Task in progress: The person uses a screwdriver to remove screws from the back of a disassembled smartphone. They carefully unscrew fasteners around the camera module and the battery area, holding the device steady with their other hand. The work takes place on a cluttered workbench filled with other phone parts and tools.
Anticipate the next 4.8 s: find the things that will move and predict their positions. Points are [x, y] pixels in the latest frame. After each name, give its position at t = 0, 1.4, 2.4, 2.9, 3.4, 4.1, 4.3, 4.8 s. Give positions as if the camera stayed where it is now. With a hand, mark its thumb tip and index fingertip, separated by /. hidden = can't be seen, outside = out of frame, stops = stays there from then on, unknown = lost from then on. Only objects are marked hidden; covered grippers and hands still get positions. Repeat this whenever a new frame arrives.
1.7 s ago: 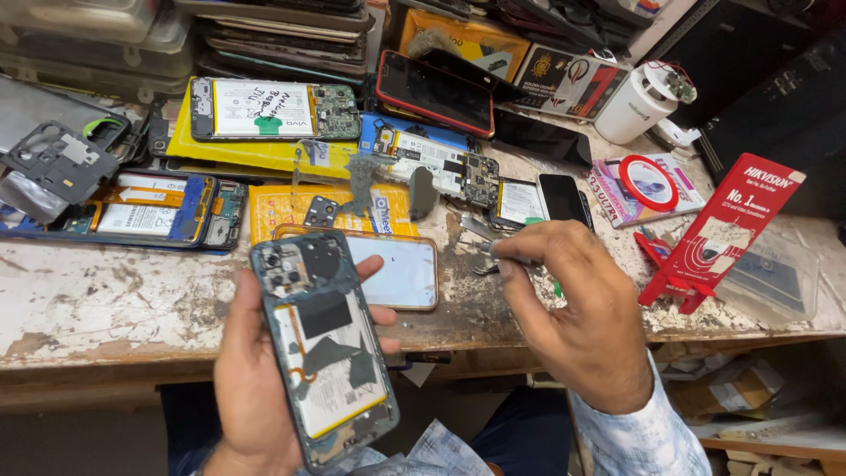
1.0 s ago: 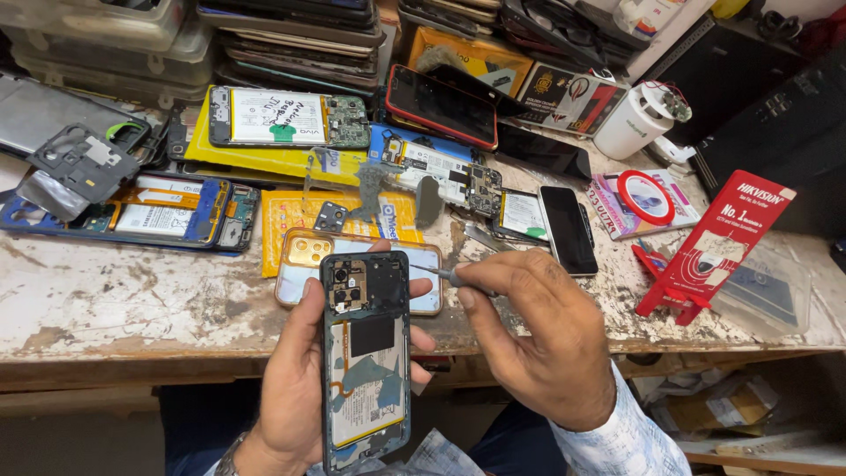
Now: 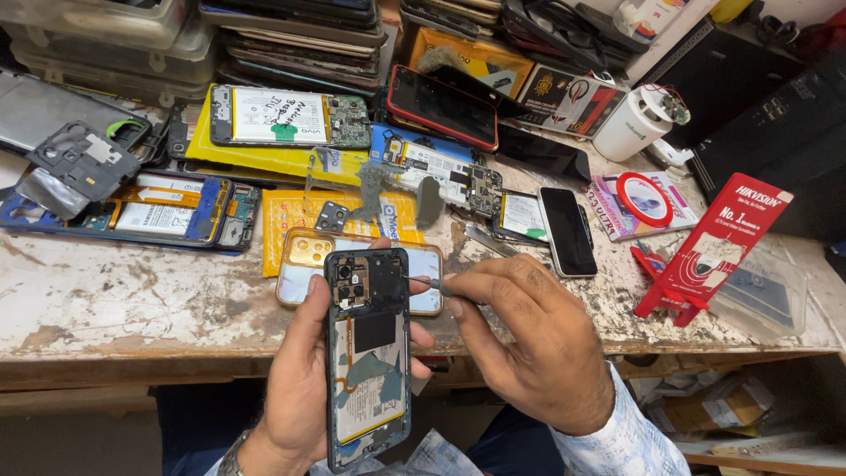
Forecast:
dark teal smartphone with back removed: [368, 357] [371, 343] [373, 338] [375, 339] [378, 341] [381, 342] [381, 340] [385, 332]
silver precision screwdriver: [456, 288] [458, 270] [453, 288] [434, 293] [437, 297] [426, 293] [437, 280] [445, 273]
left hand: [313, 280]/[390, 251] [318, 265]/[391, 238] [314, 263]/[408, 262] [314, 265]/[406, 260] [317, 265]/[410, 261] [328, 274]/[419, 282] [326, 268]/[418, 282] [332, 250]/[431, 257]
right hand: [456, 307]/[457, 284] [461, 293]/[451, 275] [455, 300]/[465, 284] [431, 307]/[444, 288] [434, 307]/[448, 287] [428, 296]/[423, 258] [428, 292]/[438, 243] [438, 281]/[446, 235]

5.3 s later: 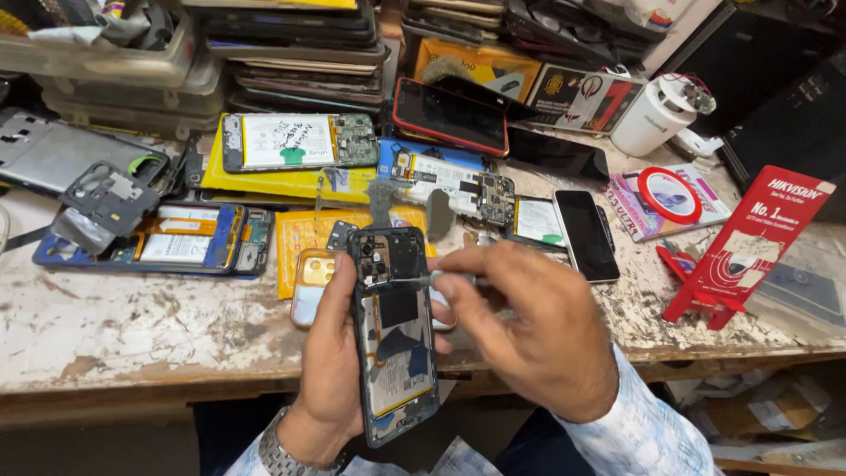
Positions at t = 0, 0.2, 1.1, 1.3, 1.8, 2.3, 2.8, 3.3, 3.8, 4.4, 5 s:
dark teal smartphone with back removed: [394, 336] [391, 337] [393, 359] [399, 359] [397, 360] [401, 361] [399, 356] [394, 352] [392, 349] [388, 365] [390, 368]
silver precision screwdriver: [439, 279] [441, 280] [479, 284] [450, 303] [418, 316] [421, 318] [421, 308] [417, 303] [424, 298] [438, 286] [475, 291]
left hand: [339, 254]/[439, 260] [334, 258]/[435, 260] [336, 274]/[435, 270] [343, 276]/[420, 253] [346, 285]/[413, 259] [358, 279]/[435, 266] [352, 275]/[417, 243] [350, 275]/[425, 270] [342, 268]/[433, 269] [332, 288]/[426, 288] [333, 291]/[401, 257]
right hand: [448, 289]/[446, 265] [455, 305]/[448, 284] [487, 309]/[479, 283] [464, 321]/[461, 294] [429, 338]/[421, 310] [426, 318]/[420, 286] [428, 312]/[417, 270] [424, 291]/[417, 268] [440, 323]/[432, 307] [449, 308]/[439, 286] [481, 308]/[478, 282]

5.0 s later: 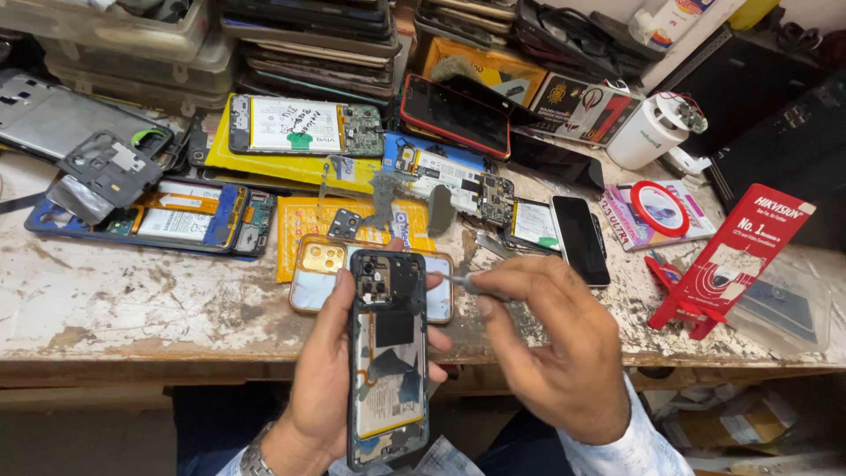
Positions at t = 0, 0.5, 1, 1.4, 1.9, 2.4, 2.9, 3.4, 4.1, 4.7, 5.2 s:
dark teal smartphone with back removed: [389, 358] [395, 366] [398, 368] [398, 360] [407, 354] [401, 353] [399, 359] [399, 362] [406, 356] stops
silver precision screwdriver: [481, 284] [437, 280] [448, 277] [442, 268] [449, 260] [475, 262] [467, 274] [452, 274] [462, 270] stops
left hand: [337, 278]/[405, 249] [355, 287]/[413, 258] [360, 290]/[415, 262] [360, 282]/[418, 254] [374, 275]/[441, 277] [361, 272]/[449, 281] [352, 276]/[446, 286] [355, 283]/[437, 311] [360, 282]/[440, 307] [365, 279]/[442, 306] [369, 280]/[444, 303]
right hand: [486, 302]/[486, 276] [446, 302]/[443, 276] [433, 309]/[454, 245] [448, 277]/[441, 254] [449, 272]/[447, 246] [489, 286]/[480, 270] [471, 293]/[472, 271] [452, 296]/[453, 272] [461, 295]/[464, 269] [459, 287]/[464, 263] [453, 275]/[466, 229]

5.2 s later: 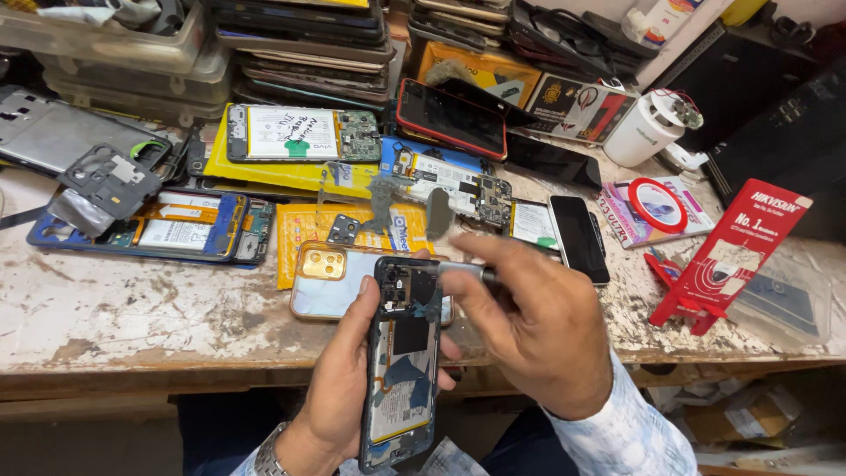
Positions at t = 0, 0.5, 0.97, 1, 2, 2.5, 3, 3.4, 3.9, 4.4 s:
silver precision screwdriver: [457, 271] [455, 267] [451, 267] [452, 268] [515, 248] [485, 288] [473, 300] [461, 308] stops
left hand: [363, 285]/[439, 306] [363, 283]/[437, 299] [363, 278]/[435, 304] [364, 278]/[435, 304] [354, 276]/[448, 281] [336, 273]/[430, 271] [333, 274]/[424, 268] [342, 270]/[444, 277] [342, 274]/[444, 280] [336, 278]/[431, 273]
right hand: [444, 279]/[457, 232] [448, 272]/[456, 250] [451, 285]/[456, 261] [451, 285]/[454, 264] [530, 241]/[530, 233] [494, 295]/[496, 277] [478, 309]/[479, 291] [468, 315]/[470, 296] [465, 318]/[469, 301] [468, 322]/[472, 304]

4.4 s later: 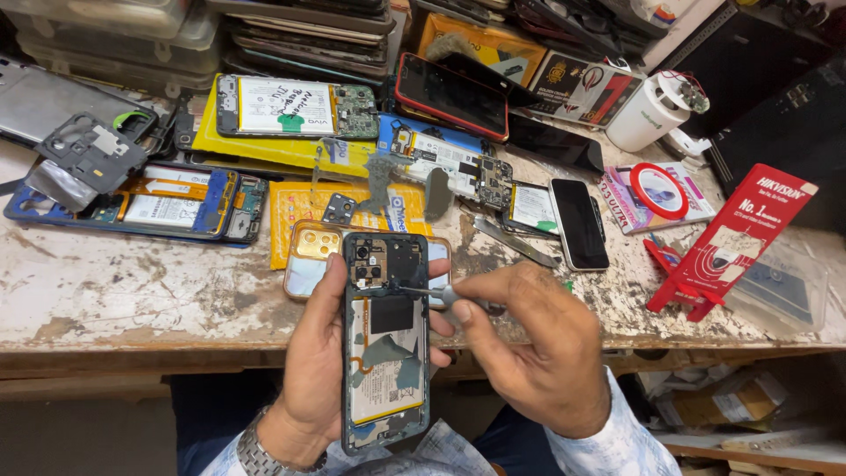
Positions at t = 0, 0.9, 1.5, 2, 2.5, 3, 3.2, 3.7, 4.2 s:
silver precision screwdriver: [455, 296] [455, 296] [463, 294] [480, 310] [489, 313] [482, 318] [483, 318] [485, 320] [479, 315]
left hand: [327, 258]/[427, 254] [331, 260]/[444, 271] [337, 274]/[439, 287] [333, 266]/[437, 260] [335, 265]/[435, 261] [338, 265]/[446, 270] [334, 268]/[441, 267] [332, 267]/[438, 263] [329, 261]/[432, 257]
right hand: [465, 305]/[469, 286] [474, 297]/[462, 286] [485, 286]/[469, 276] [494, 315]/[496, 298] [503, 317]/[506, 302] [494, 325]/[500, 311] [495, 327]/[503, 313] [496, 327]/[502, 312] [489, 324]/[497, 308]

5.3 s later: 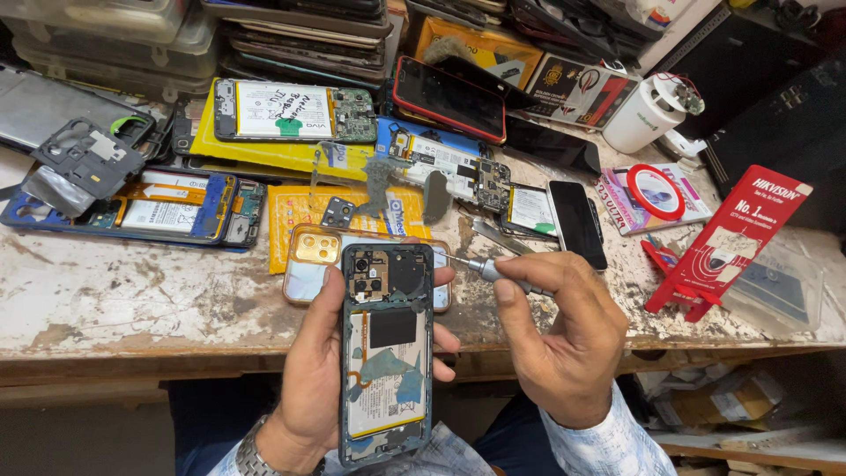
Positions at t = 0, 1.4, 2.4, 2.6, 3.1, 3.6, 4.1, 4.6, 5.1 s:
dark teal smartphone with back removed: [387, 353] [379, 330] [342, 238] [344, 240] [353, 229] [351, 221] [357, 217] [371, 209] [374, 209]
silver precision screwdriver: [497, 272] [524, 314] [464, 314] [463, 311] [462, 298] [467, 293] [472, 290] [477, 285] [478, 283]
left hand: [326, 268]/[427, 261] [307, 247]/[418, 242] [273, 213]/[382, 199] [282, 215]/[386, 202] [302, 207]/[391, 197] [294, 193]/[392, 190] [304, 189]/[400, 189] [326, 182]/[408, 180] [330, 179]/[411, 179]
right hand: [504, 280]/[510, 264] [534, 316]/[541, 298] [471, 321]/[478, 310] [468, 317]/[471, 306] [457, 324]/[467, 283] [462, 312]/[479, 261] [466, 302]/[478, 259] [476, 282]/[476, 255] [467, 294]/[471, 256]

